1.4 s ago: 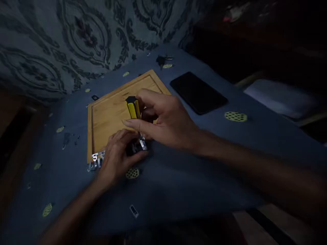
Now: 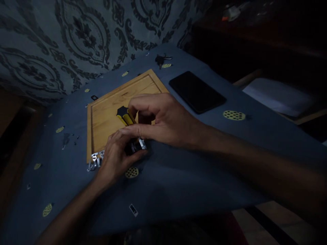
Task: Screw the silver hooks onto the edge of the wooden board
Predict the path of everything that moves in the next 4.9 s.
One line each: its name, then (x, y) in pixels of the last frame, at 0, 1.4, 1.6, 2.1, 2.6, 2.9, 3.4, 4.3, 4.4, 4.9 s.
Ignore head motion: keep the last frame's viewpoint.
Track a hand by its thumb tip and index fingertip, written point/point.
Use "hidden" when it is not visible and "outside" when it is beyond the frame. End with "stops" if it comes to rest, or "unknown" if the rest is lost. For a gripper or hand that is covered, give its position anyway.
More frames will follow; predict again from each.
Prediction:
yellow and black screwdriver: (126, 119) (133, 112) (129, 117) (133, 111) (132, 112) (131, 116) (128, 118) (134, 113) (134, 114) (130, 115)
right hand: (118, 126)/(136, 129) (122, 120)/(141, 123) (121, 126)/(138, 127) (123, 118)/(134, 122) (124, 117)/(128, 119) (120, 124)/(129, 125) (122, 128)/(136, 128) (121, 122)/(132, 120) (122, 122)/(134, 122) (122, 126)/(120, 118)

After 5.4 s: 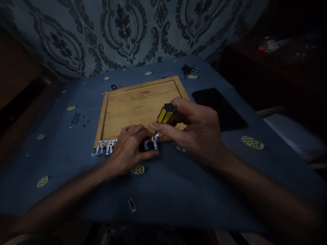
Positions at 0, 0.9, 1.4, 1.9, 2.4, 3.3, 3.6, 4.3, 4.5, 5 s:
yellow and black screwdriver: (163, 118) (174, 110) (171, 112) (167, 115) (164, 113) (171, 110) (168, 112) (163, 118) (166, 116) (169, 111)
right hand: (148, 122)/(171, 126) (157, 113)/(168, 120) (157, 116)/(164, 119) (153, 120)/(167, 124) (154, 120)/(157, 124) (155, 116)/(166, 121) (153, 117)/(167, 123) (148, 124)/(171, 130) (151, 119)/(172, 128) (153, 117)/(167, 123)

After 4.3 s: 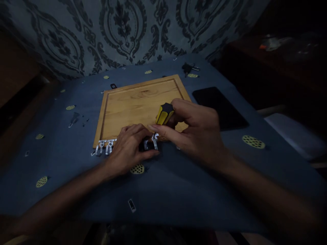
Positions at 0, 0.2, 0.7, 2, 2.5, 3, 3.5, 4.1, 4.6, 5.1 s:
yellow and black screwdriver: (163, 117) (166, 116) (169, 111) (166, 113) (173, 111) (168, 113) (162, 114) (161, 119) (169, 111) (166, 113)
left hand: (158, 151)/(155, 136) (158, 150)/(155, 137) (158, 151)/(154, 137) (157, 151)/(154, 123) (155, 151)/(153, 120) (157, 151)/(152, 124) stops
right hand: (147, 123)/(171, 130) (150, 119)/(172, 128) (153, 117)/(167, 123) (153, 117)/(168, 127) (158, 113)/(169, 122) (155, 116)/(169, 125) (148, 125)/(151, 119) (146, 125)/(166, 132) (156, 113)/(167, 123) (151, 119)/(167, 127)

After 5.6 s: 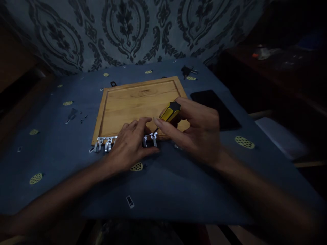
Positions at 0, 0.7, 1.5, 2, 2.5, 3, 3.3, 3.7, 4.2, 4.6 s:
yellow and black screwdriver: (168, 116) (165, 113) (188, 100) (190, 107) (184, 109) (181, 111) (170, 113) (177, 117) (184, 120) (180, 119)
right hand: (154, 118)/(168, 128) (151, 120)/(156, 123) (168, 103)/(176, 110) (169, 111)/(178, 119) (169, 112)/(172, 118) (166, 115)/(170, 122) (156, 118)/(169, 125) (162, 120)/(164, 120) (172, 123)/(171, 119) (169, 122)/(167, 119)

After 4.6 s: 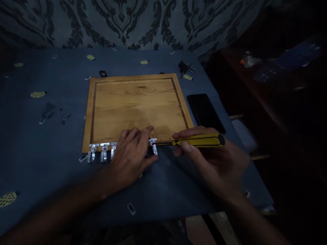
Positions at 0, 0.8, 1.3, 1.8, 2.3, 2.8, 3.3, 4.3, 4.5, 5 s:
yellow and black screwdriver: (193, 141) (185, 135) (180, 137) (210, 141) (192, 139) (180, 139) (181, 132) (189, 131) (185, 133) (179, 136)
left hand: (154, 154)/(153, 130) (155, 154)/(154, 130) (155, 154)/(155, 130) (156, 154)/(155, 129) (154, 155)/(153, 130) (155, 154)/(155, 129) (153, 152)/(156, 131) (151, 152)/(154, 129) (152, 152)/(153, 131) (155, 150)/(153, 136)
right hand: (179, 141)/(179, 140) (169, 142)/(172, 140) (170, 142)/(165, 133) (182, 138)/(187, 140) (173, 142)/(180, 137) (167, 144)/(166, 131) (166, 136)/(181, 141) (175, 135)/(187, 141) (171, 139)/(174, 131) (165, 140)/(180, 143)

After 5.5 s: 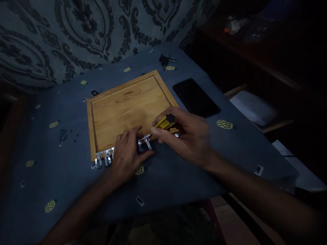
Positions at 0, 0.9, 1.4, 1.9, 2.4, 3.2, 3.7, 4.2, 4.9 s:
yellow and black screwdriver: (163, 124) (160, 126) (155, 131) (155, 129) (163, 126) (152, 130) (154, 131) (189, 116) (167, 124)
right hand: (149, 127)/(157, 129) (146, 132)/(155, 133) (147, 139)/(145, 137) (144, 135)/(153, 135) (150, 131)/(159, 132) (145, 139)/(138, 132) (144, 137)/(148, 136) (175, 124)/(172, 118) (158, 130)/(163, 129)

